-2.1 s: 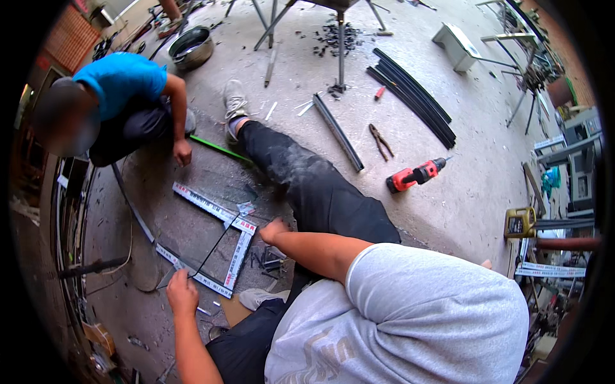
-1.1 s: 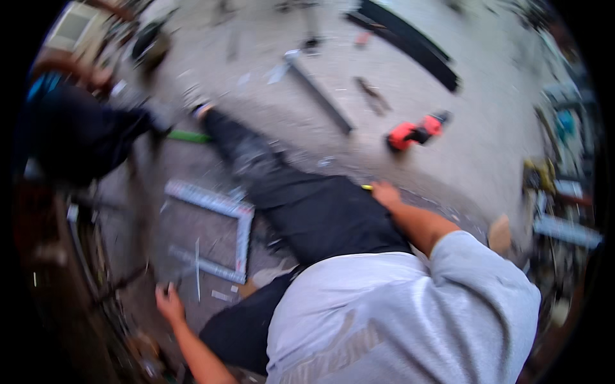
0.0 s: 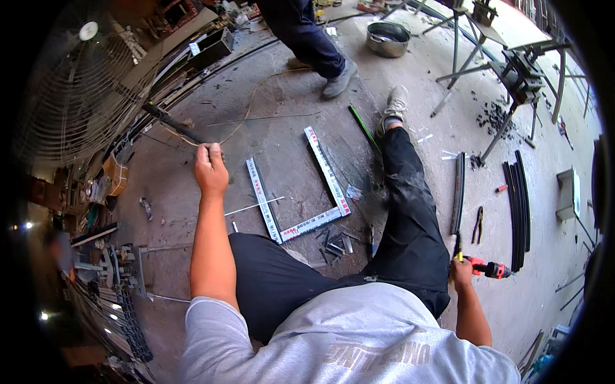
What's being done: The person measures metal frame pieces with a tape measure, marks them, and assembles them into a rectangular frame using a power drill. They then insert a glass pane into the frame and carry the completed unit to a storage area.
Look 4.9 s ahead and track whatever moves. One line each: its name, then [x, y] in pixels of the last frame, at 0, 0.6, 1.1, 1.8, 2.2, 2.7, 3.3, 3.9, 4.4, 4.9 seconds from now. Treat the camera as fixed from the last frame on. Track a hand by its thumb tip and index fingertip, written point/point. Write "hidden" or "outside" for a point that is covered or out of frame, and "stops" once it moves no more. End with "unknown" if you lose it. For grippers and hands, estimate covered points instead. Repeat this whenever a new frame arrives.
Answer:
clear glass pane: [258, 161] [195, 158] [211, 215] [235, 211] [227, 213] [225, 214] [228, 210] stops
yellow-handled pliers: [458, 250] [499, 178] [413, 209] [361, 216] [345, 215] [343, 217] [382, 199] [342, 213] [361, 196] [343, 211]
right hand: [453, 259]/[453, 264] [497, 188]/[490, 176] [445, 206]/[432, 193] [396, 213]/[384, 203] [385, 210]/[369, 199] [380, 209]/[368, 198] [408, 192]/[406, 183] [379, 209]/[368, 199] [393, 193]/[391, 187] [381, 207]/[369, 197]

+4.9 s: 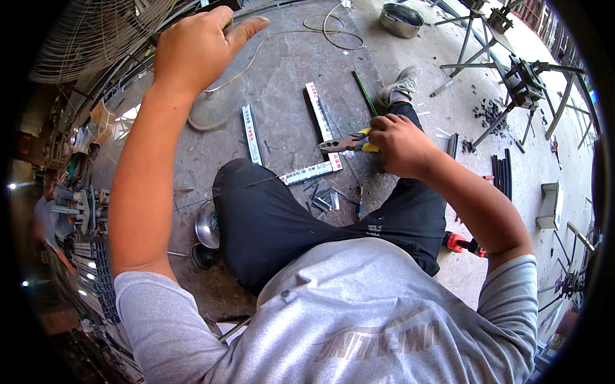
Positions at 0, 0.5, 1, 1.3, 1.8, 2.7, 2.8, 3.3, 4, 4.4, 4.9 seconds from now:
clear glass pane: [246, 116] [244, 117] [242, 118] [243, 117] [243, 118] [241, 116] [243, 115] [229, 81] [309, 101] [278, 111] [311, 144]
yellow-handled pliers: [352, 143] [350, 147] [349, 145] [348, 145] [348, 145] [379, 144] [386, 144] [438, 255] hidden hidden hidden
left hand: [267, 26]/[219, 34] [262, 27]/[217, 37] [260, 27]/[214, 38] [259, 26]/[215, 36] [259, 26]/[214, 36] [249, 28]/[207, 38] [250, 27]/[207, 37] outside [279, 38]/[244, 56] [277, 68]/[253, 81] [227, 123]/[225, 128]
right hand: [385, 151]/[373, 140] [382, 153]/[371, 143] [381, 152]/[368, 141] [380, 152]/[366, 141] [380, 153]/[367, 140] [403, 156]/[397, 147] [409, 157]/[403, 148] [433, 262]/[435, 262] [452, 165]/[458, 155] [334, 117]/[350, 114] [343, 141]/[352, 140]

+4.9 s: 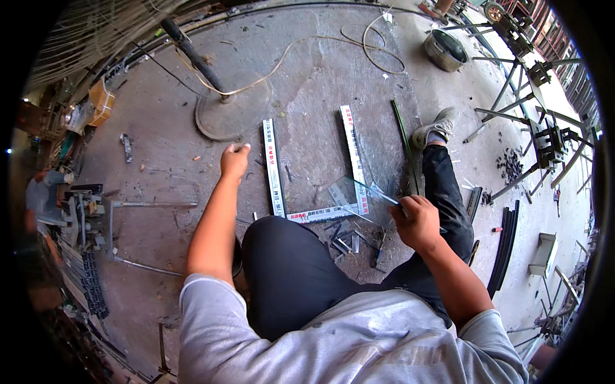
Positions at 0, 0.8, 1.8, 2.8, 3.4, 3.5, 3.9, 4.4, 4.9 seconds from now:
clear glass pane: [357, 204] [363, 209] [513, 195] [497, 210] [490, 201] [493, 205] [500, 215] [407, 217] [325, 199]
three-sided metal frame: [322, 213] [324, 208] [343, 222] [348, 232] [343, 230] [345, 229] [351, 227] [349, 225] [329, 218]
left hand: [248, 144]/[244, 147] [284, 138]/[277, 137] [294, 161]/[293, 146] [315, 177]/[307, 150] [318, 179]/[305, 146] [318, 182]/[306, 146] [314, 181]/[304, 148] [308, 176]/[296, 145] [275, 174]/[270, 156]
right hand: [394, 209]/[405, 210] [405, 221]/[413, 219] unknown

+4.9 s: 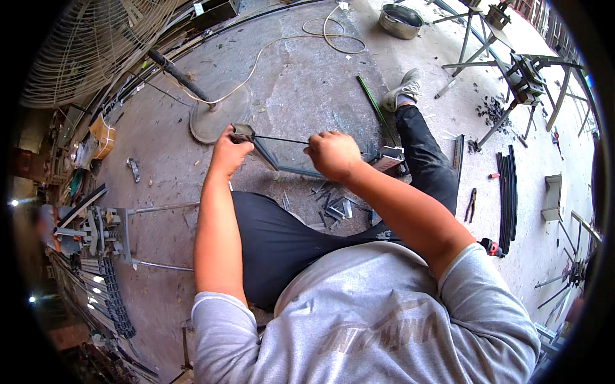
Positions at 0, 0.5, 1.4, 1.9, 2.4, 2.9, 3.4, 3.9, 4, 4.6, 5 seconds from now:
clear glass pane: [293, 156] [292, 158] [302, 153] stops
straight metal frame bar: [458, 158] [458, 158] [478, 159] [395, 87] [296, 125] [286, 127] [287, 128] [289, 130] [288, 130] [288, 130] [293, 133]
left hand: [251, 144]/[246, 133] [225, 149]/[223, 134] [221, 139]/[224, 127] [221, 118]/[232, 125] [222, 120]/[232, 123] [221, 125]/[230, 124] [218, 119]/[228, 124] [220, 118]/[228, 123] [219, 119]/[227, 123] [217, 119]/[226, 124] [221, 122]/[228, 126]
right hand: [309, 152]/[318, 150] [435, 135]/[437, 127] [465, 193]/[467, 193] [462, 144]/[462, 135] [387, 135]/[389, 127] [370, 134]/[375, 126] [362, 134]/[363, 125] [356, 134]/[356, 126] [355, 133]/[355, 125] [354, 132]/[353, 124] [353, 139]/[349, 126]

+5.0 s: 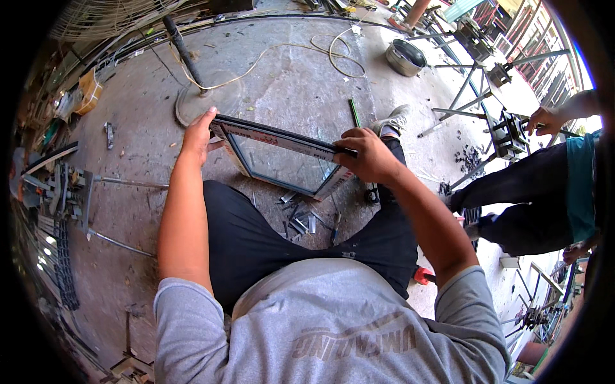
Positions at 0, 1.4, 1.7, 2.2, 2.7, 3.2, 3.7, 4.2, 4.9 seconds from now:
clear glass pane: [282, 163] [294, 156] [277, 146] [271, 145] [288, 150] [263, 111] stops
three-sided metal frame: [283, 185] [290, 173] [281, 168] [271, 158] [284, 168] [268, 149] stops
straight metal frame bar: [282, 138] [298, 137] [283, 137] [270, 132] [293, 133] [263, 94] stops
red and black cordless drill: [424, 276] [424, 276] [424, 276] [424, 276] [446, 263] [456, 230] [342, 258] [314, 248] [322, 244]
left hand: [213, 109]/[218, 115] [235, 98]/[235, 96] [230, 96]/[229, 99] [233, 96]/[227, 100] [244, 104]/[235, 110] [173, 234]/[175, 238] [196, 232]/[196, 232] [202, 226]/[200, 223] [204, 230]/[203, 228]
right hand: [338, 158]/[336, 145] [357, 165]/[350, 162] [372, 185]/[378, 171] [415, 274]/[417, 288] [442, 255]/[440, 258] [461, 241]/[462, 208] [347, 263]/[345, 242] [329, 254]/[327, 238] [335, 252]/[333, 236]

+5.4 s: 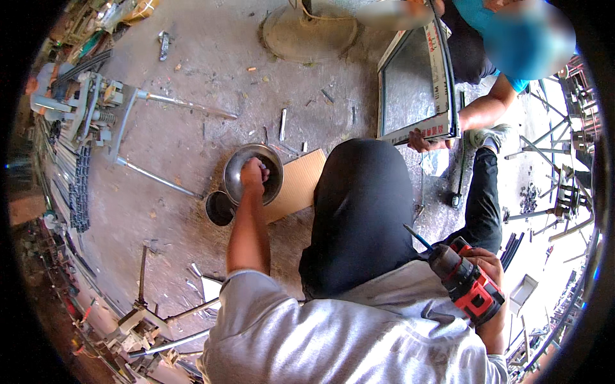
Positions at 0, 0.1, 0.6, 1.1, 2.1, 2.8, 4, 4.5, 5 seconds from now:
red and black cordless drill: [466, 281] [471, 287] [499, 308] [490, 299] [483, 282] [437, 230] [428, 224] [429, 220] [466, 221]
small dark screws: [261, 169] [264, 155] [432, 200] [453, 231] [462, 213] [431, 152] [426, 147] hidden hidden
left hand: [263, 161]/[263, 161] [261, 148]/[263, 147] [431, 196]/[437, 186] [454, 222]/[459, 215] [461, 213]/[462, 207] [434, 145]/[431, 151] [431, 141]/[430, 147] [439, 153]/[430, 155] [450, 225]/[446, 213]
right hand: [456, 279]/[459, 263] [457, 282]/[460, 268] [458, 295]/[471, 280] [456, 300]/[465, 286] [449, 285]/[454, 266] [414, 237]/[431, 214] [409, 232]/[424, 205] [406, 227]/[425, 205] [406, 215]/[414, 199]

